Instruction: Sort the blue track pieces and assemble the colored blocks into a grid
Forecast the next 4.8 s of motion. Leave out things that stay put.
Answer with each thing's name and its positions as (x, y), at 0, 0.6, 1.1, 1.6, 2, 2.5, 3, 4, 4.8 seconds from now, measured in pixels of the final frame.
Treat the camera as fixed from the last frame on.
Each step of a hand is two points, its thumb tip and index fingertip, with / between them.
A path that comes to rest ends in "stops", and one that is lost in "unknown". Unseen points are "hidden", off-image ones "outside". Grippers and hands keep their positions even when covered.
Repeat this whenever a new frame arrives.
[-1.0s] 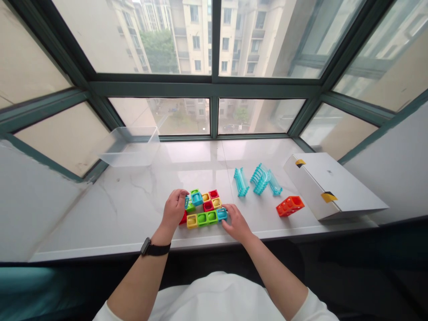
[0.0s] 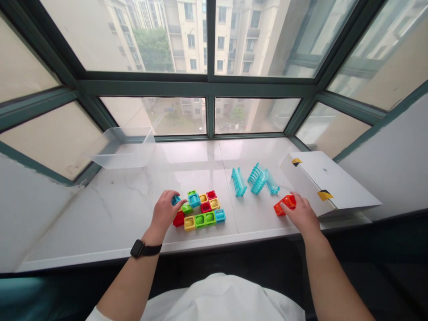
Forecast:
orange square block: (279, 210) (238, 211) (196, 210) (189, 213) (189, 215) (187, 213) (187, 213) (187, 213) (185, 209)
orange square block: (286, 205) (250, 207) (206, 206) (206, 203) (208, 205) (179, 205) (177, 233) hidden hidden
orange square block: (292, 201) (262, 204) (216, 204) (215, 203) (217, 202) (217, 195) (198, 187) (188, 188) (188, 188)
left hand: (184, 197)/(179, 197) (181, 189)/(183, 191) (201, 216)/(200, 200) (197, 213)/(194, 202) (196, 217)/(191, 206) (183, 206)/(179, 200) (181, 236)/(178, 229) (188, 214)/(184, 205) (182, 214)/(184, 202)
right hand: (283, 202)/(291, 192) (253, 208)/(256, 193) (208, 207)/(214, 198) (211, 207)/(213, 194) (212, 207)/(215, 195) (214, 200)/(218, 189) (204, 189)/(200, 183) (205, 196)/(203, 188) (200, 196)/(198, 190)

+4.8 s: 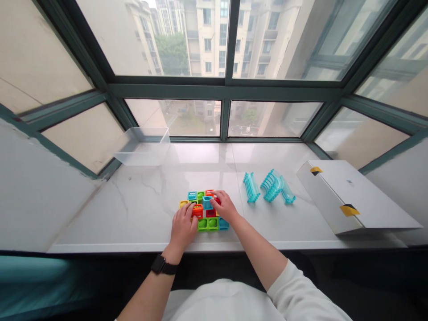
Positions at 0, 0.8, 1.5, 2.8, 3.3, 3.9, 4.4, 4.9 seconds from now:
orange square block: (198, 211) (195, 212) (195, 213) (188, 209) stops
grid of colored blocks: (205, 213) (203, 212) (202, 213) (195, 209) stops
straight translucent blue track pieces: (251, 187) (251, 187) (251, 187) (233, 195) (229, 207) (231, 205) (229, 209) (244, 206)
left hand: (193, 215)/(196, 204) (201, 215)/(194, 201) (200, 219)/(197, 205) (215, 223)/(219, 213) (227, 234)/(224, 216) (222, 229)/(228, 218) (221, 219)/(222, 208) (223, 221)/(225, 209)
right hand: (212, 198)/(210, 192) (218, 211)/(220, 197) (213, 210)/(212, 204) (236, 204)/(240, 182) (230, 210)/(234, 198) (232, 206)/(235, 199) (227, 208)/(229, 209) (239, 203)/(243, 197)

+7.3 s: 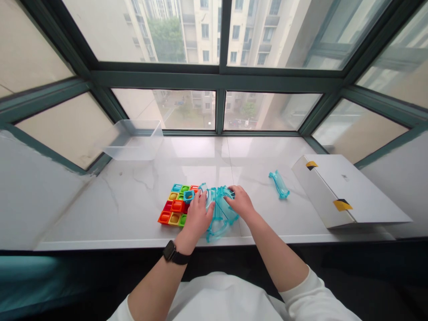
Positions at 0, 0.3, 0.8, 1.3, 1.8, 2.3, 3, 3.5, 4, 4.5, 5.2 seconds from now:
curved translucent blue track pieces: (220, 200) (219, 200) (221, 196) (222, 195) (224, 196) (226, 196) (223, 194) (223, 194) (221, 194) (222, 193) (225, 192)
single translucent blue track piece: (279, 185) (279, 185) (279, 185) (279, 185) (279, 185) (279, 185) (268, 180) (241, 194) (244, 206) (249, 210) (219, 214)
left hand: (215, 205)/(209, 191) (230, 238)/(234, 224) (226, 227)/(228, 223) (229, 235)/(223, 235) (215, 178)/(215, 183) (221, 193)/(222, 189) (212, 216)/(215, 209) (213, 211)/(215, 196) (211, 203)/(214, 199) (211, 196)/(213, 195) (217, 192)/(218, 191)
right hand: (225, 197)/(226, 190) (226, 198)/(226, 190) (225, 197)/(227, 190) (224, 191)/(229, 188) (227, 189)/(230, 187) (233, 194)/(234, 188) (266, 187)/(271, 182) (239, 204)/(242, 197) (242, 218)/(245, 208) (248, 224)/(249, 214) (221, 221)/(216, 212)

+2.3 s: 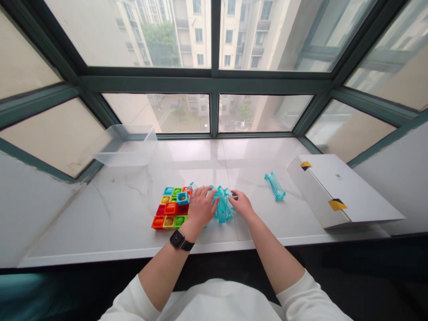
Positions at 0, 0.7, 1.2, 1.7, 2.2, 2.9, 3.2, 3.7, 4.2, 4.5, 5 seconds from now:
single translucent blue track piece: (275, 186) (265, 182) (237, 198) (240, 209) (245, 214) (215, 219) (219, 214) (229, 210) (242, 209) (236, 206) (242, 216)
left hand: (217, 197)/(217, 192) (208, 221)/(211, 213) (209, 215)/(211, 200) (207, 208)/(210, 204) (207, 201)/(209, 199) (212, 196)/(214, 195) (210, 198)/(211, 196) (209, 199)/(210, 197) (208, 206)/(210, 203) (207, 213)/(212, 209) (209, 214)/(212, 205)
right hand: (229, 197)/(230, 191) (263, 189)/(267, 184) (235, 207)/(238, 200) (239, 221)/(241, 211) (245, 227)/(246, 217) (218, 226)/(212, 217) (227, 215)/(218, 213) (241, 212)/(233, 211) (245, 211)/(242, 206) (240, 209)/(238, 206) (241, 216)/(235, 212)

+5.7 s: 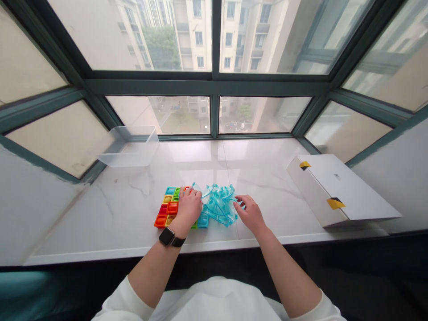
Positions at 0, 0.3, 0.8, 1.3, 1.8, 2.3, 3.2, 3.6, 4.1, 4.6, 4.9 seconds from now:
left hand: (201, 201)/(203, 198) (202, 207)/(207, 205) (180, 211)/(179, 201) (172, 204)/(173, 199) (171, 208)/(171, 200) (162, 216)/(159, 207) (169, 220)/(169, 212) (169, 220)/(166, 210) (168, 219)/(166, 210) (168, 222)/(164, 211) (210, 221)/(215, 213)
right hand: (235, 203)/(234, 199) (238, 214)/(238, 206) (238, 211)/(238, 200) (222, 204)/(222, 194) (221, 203)/(220, 193) (233, 203)/(232, 194) (241, 213)/(241, 203) (242, 212)/(242, 202) (237, 209)/(236, 199) (239, 209)/(237, 203) (238, 210)/(238, 204)

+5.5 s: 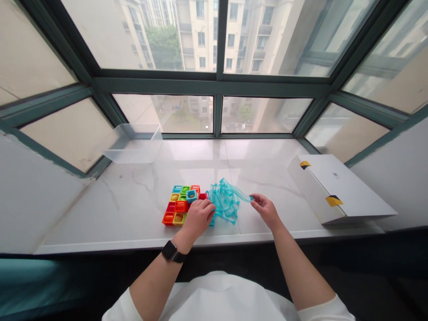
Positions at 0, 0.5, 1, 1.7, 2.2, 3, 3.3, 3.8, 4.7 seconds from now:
single translucent blue track piece: (237, 192) (232, 196) (219, 198) (230, 204) (265, 189) (273, 183) stops
left hand: (214, 209)/(216, 211) (219, 210)/(221, 204) (229, 205)/(227, 209) (224, 196)/(226, 205) (234, 206)/(237, 202) (237, 232)/(239, 236) (237, 231)/(239, 236) (237, 230)/(238, 235) (234, 230)/(229, 239)
right hand: (251, 201)/(250, 196) (242, 208)/(244, 200) (230, 217)/(232, 211) (234, 222)/(238, 207) (266, 205)/(270, 197) (273, 191)/(278, 189) (273, 191)/(279, 190) (274, 192)/(280, 189) (239, 193)/(238, 189)

